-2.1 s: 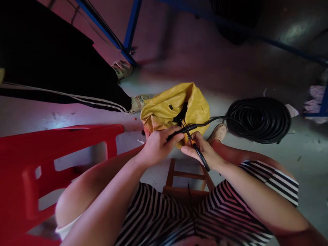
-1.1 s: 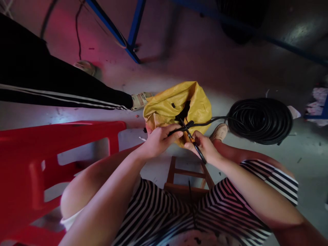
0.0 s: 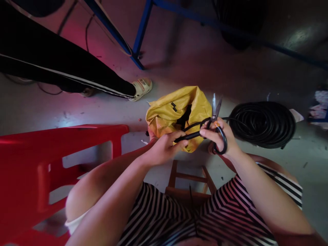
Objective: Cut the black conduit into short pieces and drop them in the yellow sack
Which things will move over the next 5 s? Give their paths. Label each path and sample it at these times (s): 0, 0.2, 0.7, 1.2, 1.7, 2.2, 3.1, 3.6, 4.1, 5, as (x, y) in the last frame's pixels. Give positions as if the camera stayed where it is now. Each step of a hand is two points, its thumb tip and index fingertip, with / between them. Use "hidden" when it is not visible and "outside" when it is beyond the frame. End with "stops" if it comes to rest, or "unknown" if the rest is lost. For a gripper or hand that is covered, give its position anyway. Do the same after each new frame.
black-handled scissors: (214, 125) (213, 127) (201, 142) (201, 141) (198, 143) (198, 147) (191, 144) (192, 144) (195, 136) (201, 133)
black corrugated conduit: (189, 137) (184, 119) (188, 127) (189, 128) (184, 127) (188, 133) (179, 131) (179, 130) (185, 130) (198, 115)
left hand: (188, 141)/(187, 142) (179, 127)/(179, 129) (185, 132)/(185, 131) (186, 134)/(186, 133) (185, 132)/(185, 131) (187, 137)/(186, 139) (181, 133)/(179, 138) (181, 132)/(178, 138) (186, 128)/(187, 132) unknown
right hand: (199, 129)/(208, 127) (202, 129)/(209, 129) (190, 144)/(198, 141) (190, 143)/(197, 142) (187, 146)/(199, 145) (184, 150)/(193, 143) (181, 146)/(194, 145) (181, 148)/(194, 145) (180, 143)/(191, 136) (187, 135)/(198, 134)

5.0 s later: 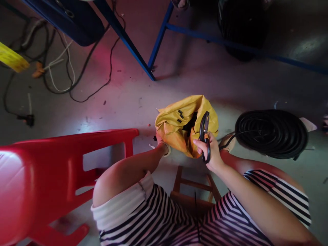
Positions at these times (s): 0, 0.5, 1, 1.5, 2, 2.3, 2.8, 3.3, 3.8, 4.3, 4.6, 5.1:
black-handled scissors: (206, 139) (205, 140) (205, 140) (204, 143) (202, 146) (214, 137) (207, 152) (207, 150) (205, 149) (206, 149) (205, 151) (200, 149)
black corrugated conduit: (203, 122) (203, 123) (202, 125) (200, 127) (196, 128) (196, 125) (199, 131) (196, 132) (196, 132) (195, 134) (197, 138) (190, 136)
right hand: (193, 140)/(203, 140) (193, 142)/(204, 141) (194, 140)/(200, 143) (190, 146)/(199, 144) (188, 148)/(200, 145) (202, 136)/(209, 138) (196, 155)/(205, 151) (195, 151)/(203, 147) (194, 152)/(201, 147) (194, 150)/(201, 147) (192, 152)/(196, 144) (187, 151)/(199, 148)

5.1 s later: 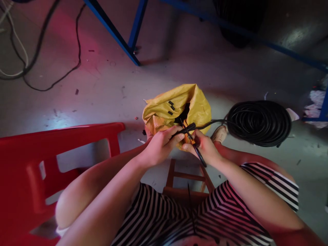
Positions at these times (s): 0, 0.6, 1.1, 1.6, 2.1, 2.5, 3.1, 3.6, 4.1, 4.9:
black-handled scissors: (194, 143) (191, 143) (202, 130) (200, 139) (200, 143) stops
black corrugated conduit: (182, 131) (177, 132) (183, 138) (183, 125) (186, 128) (185, 129) (187, 133) stops
left hand: (184, 135)/(184, 138) (180, 134)/(179, 137) (191, 146)/(190, 139) (181, 130)/(183, 128) (185, 134)/(186, 134) (186, 133)/(186, 134) (185, 139)/(188, 137) (185, 134)/(187, 137) stops
right hand: (180, 147)/(192, 142) (180, 146)/(193, 144) (186, 138)/(195, 131) (190, 142)/(197, 139) (187, 147)/(196, 142) (187, 147)/(196, 142) (186, 150)/(194, 142) (186, 151)/(193, 142) (185, 148)/(193, 142) (185, 148)/(194, 142)

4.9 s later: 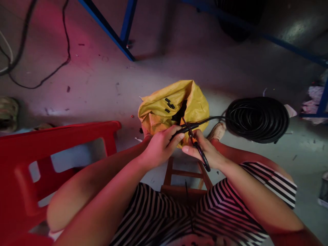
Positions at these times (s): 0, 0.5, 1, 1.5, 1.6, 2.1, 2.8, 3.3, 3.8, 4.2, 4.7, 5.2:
black-handled scissors: (195, 143) (194, 142) (192, 144) (191, 141) (191, 141) (191, 141) (191, 141) (190, 140) (192, 131) (218, 118) (214, 133) (199, 141)
black corrugated conduit: (182, 130) (179, 129) (181, 134) (178, 130) (178, 130) (176, 131) (177, 131) (176, 131) (178, 139) (192, 134) (186, 115) (186, 121)
left hand: (182, 135)/(183, 137) (180, 134)/(176, 140) (178, 139)/(178, 142) (176, 135)/(176, 138) (176, 135)/(176, 137) (176, 136)/(177, 138) (176, 136)/(176, 138) (176, 135)/(175, 138) (184, 143)/(185, 132) (186, 142)/(181, 149) (179, 125)/(180, 129) (180, 130)/(183, 128)
right hand: (181, 147)/(191, 141) (181, 147)/(194, 144) (179, 148)/(191, 142) (178, 146)/(191, 142) (179, 146)/(192, 142) (178, 148)/(192, 142) (179, 146)/(192, 142) (179, 146)/(192, 141) (179, 141)/(190, 133) (203, 124)/(205, 124) (201, 133)/(210, 132) (188, 144)/(197, 142)

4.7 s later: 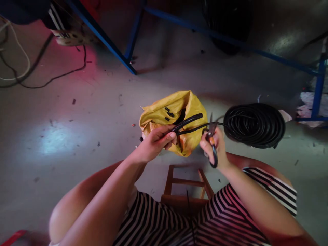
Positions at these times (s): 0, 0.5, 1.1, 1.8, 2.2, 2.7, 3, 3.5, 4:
black-handled scissors: (211, 139) (198, 148) (201, 145) (195, 149) (195, 153) (195, 151) (196, 151) (193, 151) (188, 147)
black corrugated conduit: (184, 123) (184, 129) (184, 132) (184, 134) (183, 134) (185, 136) (185, 139) (182, 139) (176, 136)
left hand: (177, 133)/(178, 136) (179, 137)/(182, 135) (180, 141)/(183, 136) (184, 139)/(184, 141) (185, 139)/(184, 141) (184, 140)/(186, 140) (185, 143)/(184, 146) (182, 143)/(182, 147) (178, 139)/(175, 146)
right hand: (199, 140)/(208, 138) (187, 151)/(196, 148) (191, 148)/(199, 147) (184, 153)/(196, 149) (183, 155)/(194, 149) (184, 155)/(193, 150) (184, 153)/(191, 148) (181, 153)/(190, 150) (177, 151)/(190, 149)

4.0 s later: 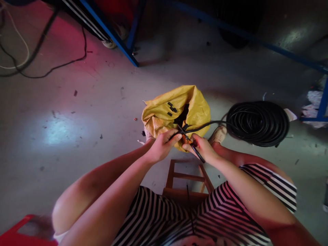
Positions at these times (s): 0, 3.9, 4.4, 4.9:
black-handled scissors: (191, 143) (241, 122) (267, 107) (231, 122)
black corrugated conduit: (179, 132) (191, 125) (167, 117) (164, 146)
left hand: (182, 134)/(178, 142) (192, 147)/(184, 148) (144, 103)/(153, 115) (125, 125)/(133, 137)
right hand: (180, 146)/(193, 145) (220, 134)/(219, 131) (267, 95)/(249, 109) (221, 122)/(228, 120)

